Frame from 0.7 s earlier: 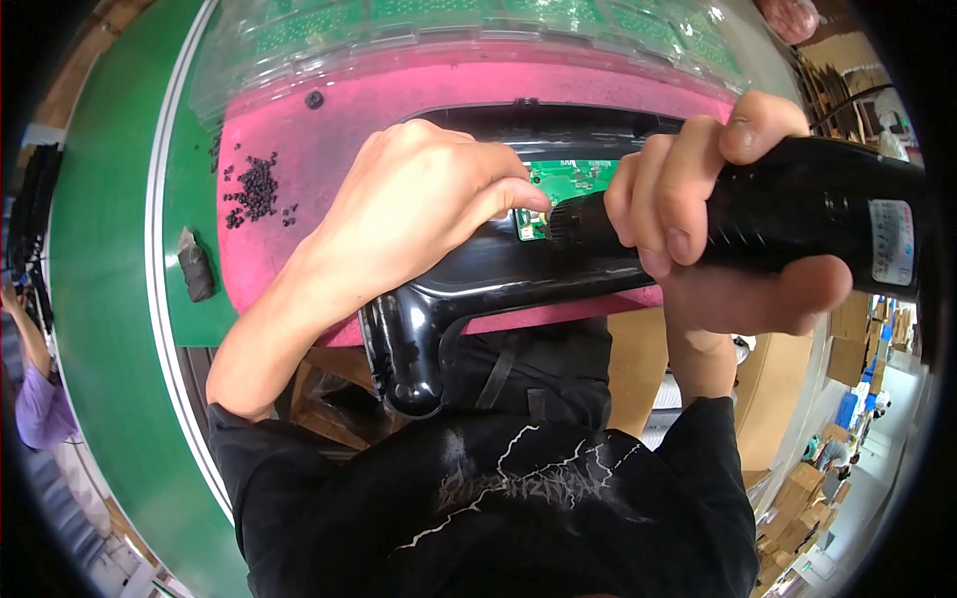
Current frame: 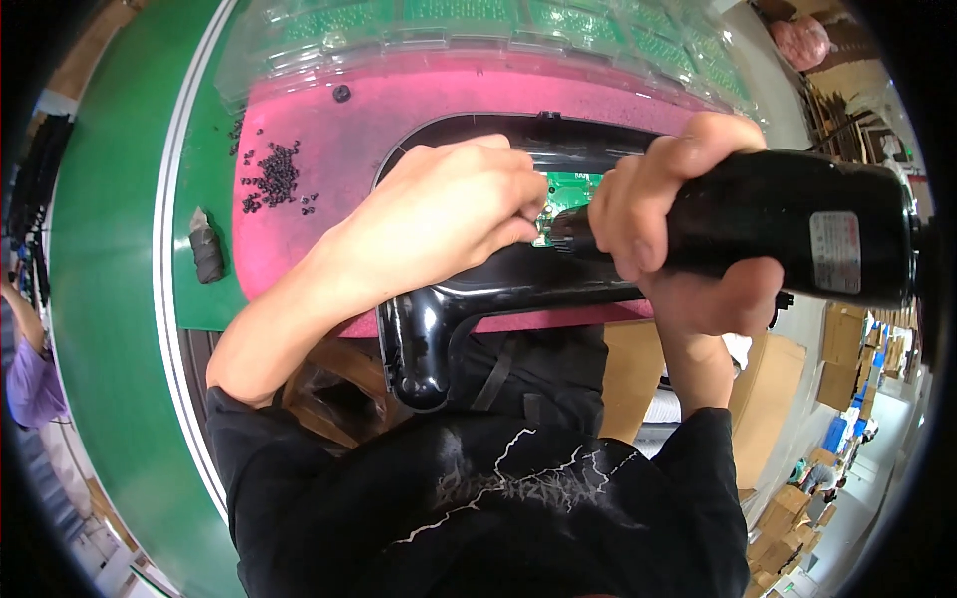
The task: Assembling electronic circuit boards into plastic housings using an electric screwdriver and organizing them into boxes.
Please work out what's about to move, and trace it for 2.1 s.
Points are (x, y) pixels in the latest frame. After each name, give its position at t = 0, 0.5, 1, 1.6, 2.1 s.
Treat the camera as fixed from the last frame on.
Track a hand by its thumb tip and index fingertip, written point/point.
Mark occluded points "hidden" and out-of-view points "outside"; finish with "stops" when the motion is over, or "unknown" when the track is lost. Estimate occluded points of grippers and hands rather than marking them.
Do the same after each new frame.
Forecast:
black electric screwdriver: (740, 221) (767, 248) (803, 216) (790, 203) (696, 82)
left hand: (527, 228)/(521, 199) (551, 218)/(556, 203) (530, 216)/(568, 146) (519, 233)/(558, 170) (476, 121)/(497, 98)
right hand: (806, 295)/(666, 124) (902, 398)/(867, 189) (854, 239)/(777, 150) (829, 222)/(757, 132) (761, 91)/(723, 76)

